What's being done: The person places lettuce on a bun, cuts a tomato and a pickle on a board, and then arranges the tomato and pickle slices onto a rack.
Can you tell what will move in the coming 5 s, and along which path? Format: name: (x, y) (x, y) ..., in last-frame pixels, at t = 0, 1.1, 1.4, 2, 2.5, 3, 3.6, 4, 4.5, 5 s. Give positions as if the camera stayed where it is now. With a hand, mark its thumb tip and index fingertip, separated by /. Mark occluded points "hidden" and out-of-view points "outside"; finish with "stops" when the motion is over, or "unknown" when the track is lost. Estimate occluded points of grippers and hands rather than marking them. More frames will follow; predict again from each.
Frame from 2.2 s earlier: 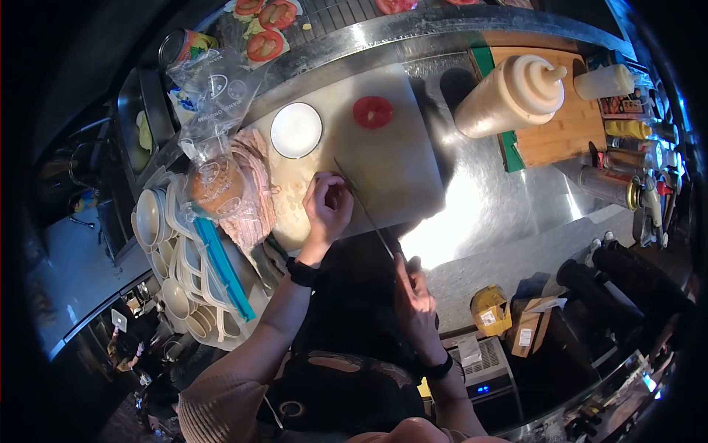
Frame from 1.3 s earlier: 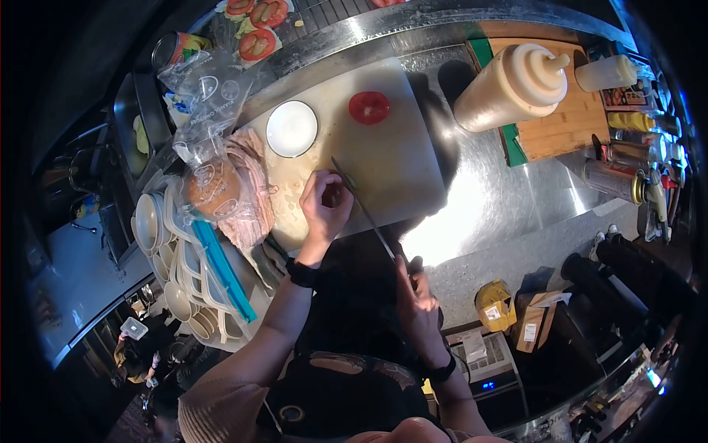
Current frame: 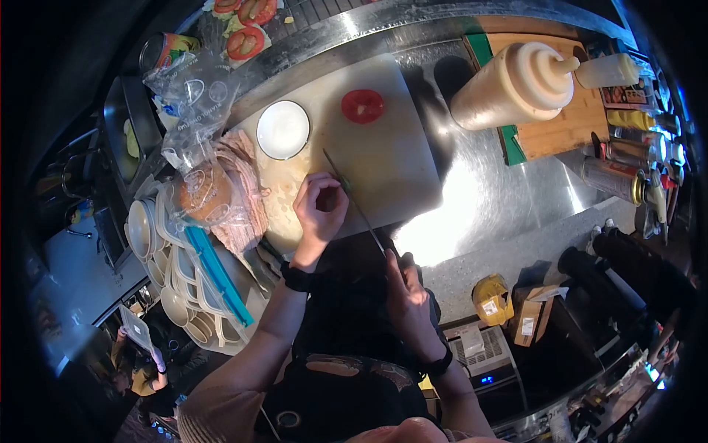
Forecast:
long kitchen knife: (366, 224) (395, 238) (377, 244) (378, 244) (377, 244) (376, 248) (373, 242) (374, 241) (378, 232) (391, 228)
right hand: (398, 286)/(392, 251) (405, 296)/(407, 263) (402, 303)/(400, 272) (407, 305)/(404, 273) (405, 306)/(402, 271) (401, 308)/(400, 273) (398, 306)/(399, 269) (399, 304)/(398, 268) (411, 290)/(403, 260) (423, 276)/(419, 252)

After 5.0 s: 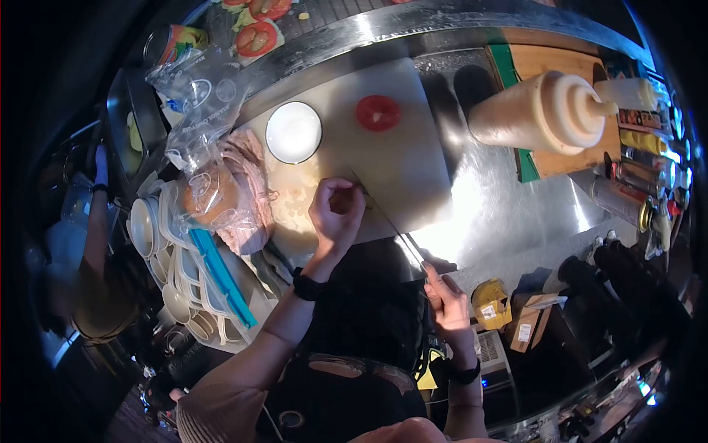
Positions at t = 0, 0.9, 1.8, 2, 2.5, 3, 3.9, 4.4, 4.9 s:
long kitchen knife: (400, 238) (430, 233) (430, 222) (441, 222) (465, 231) (429, 239) (394, 224) stops
small green pickle: (345, 200) (358, 201) (356, 202) (357, 200) (362, 186) (360, 189) (352, 189) stops
small dark pickle end: hidden (367, 180) (367, 180) (370, 180) (414, 137) stops
left hand: (356, 191)/(347, 185) (368, 194)/(360, 183) (367, 194)/(360, 185) (367, 191)/(359, 182) (374, 170)/(371, 167) (368, 186)/(364, 174) (363, 182)/(357, 176) stops
right hand: (429, 288)/(427, 264) (480, 286)/(464, 255) (484, 266)/(461, 233) (484, 264)/(472, 236) (482, 278)/(483, 254) (443, 288)/(444, 268) (415, 282)/(416, 257) (417, 282)/(416, 257) (419, 287)/(415, 256)

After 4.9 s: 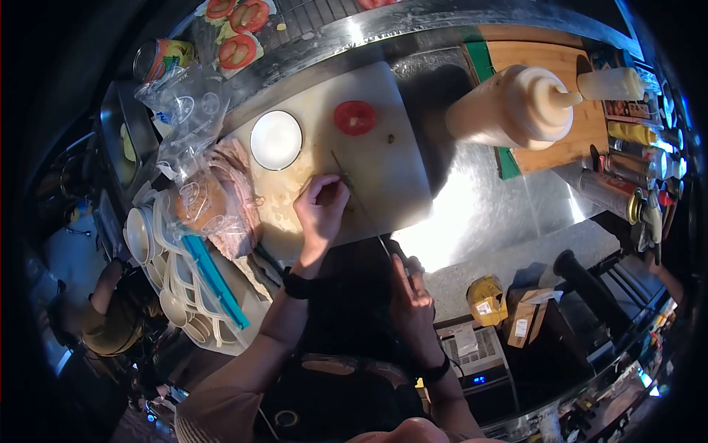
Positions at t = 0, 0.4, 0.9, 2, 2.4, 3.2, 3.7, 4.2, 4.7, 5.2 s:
long kitchen knife: (373, 224) (376, 233) (370, 223) (395, 232) (402, 230) (409, 222) (422, 216) (422, 217) (421, 213) (418, 211)
thin green pickle slice: hidden hidden (348, 183) (341, 176) (340, 182) outside stops
thin green pickle slice: hidden hidden hidden hidden hidden hidden hidden (344, 201) (338, 205) outside
left hand: (341, 185)/(336, 179) (341, 186)/(337, 181) (342, 186)/(338, 180) (333, 202)/(349, 189) (338, 185)/(335, 176) outside outside (349, 205)/(333, 202) (348, 208)/(342, 200) outside
right hand: (403, 285)/(396, 255) (399, 281)/(395, 253) (392, 283)/(390, 252) (429, 282)/(422, 254) (439, 280)/(431, 250) (451, 270)/(443, 247) (460, 268)/(454, 243) (456, 268)/(451, 242) (458, 261)/(451, 237) (454, 255)/(447, 231)

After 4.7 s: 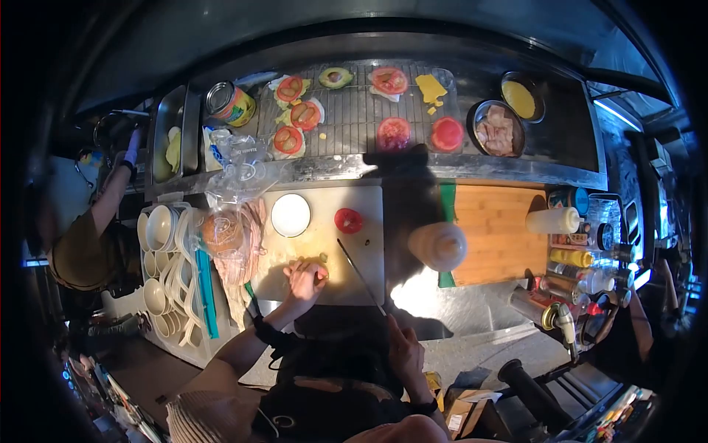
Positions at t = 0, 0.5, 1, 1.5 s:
thin green pickle slice: (319, 275) (363, 157) (391, 83) (398, 82)
left hand: (324, 280)/(323, 272) (361, 156)/(359, 151) (392, 87)/(386, 86) (382, 74)/(376, 75)

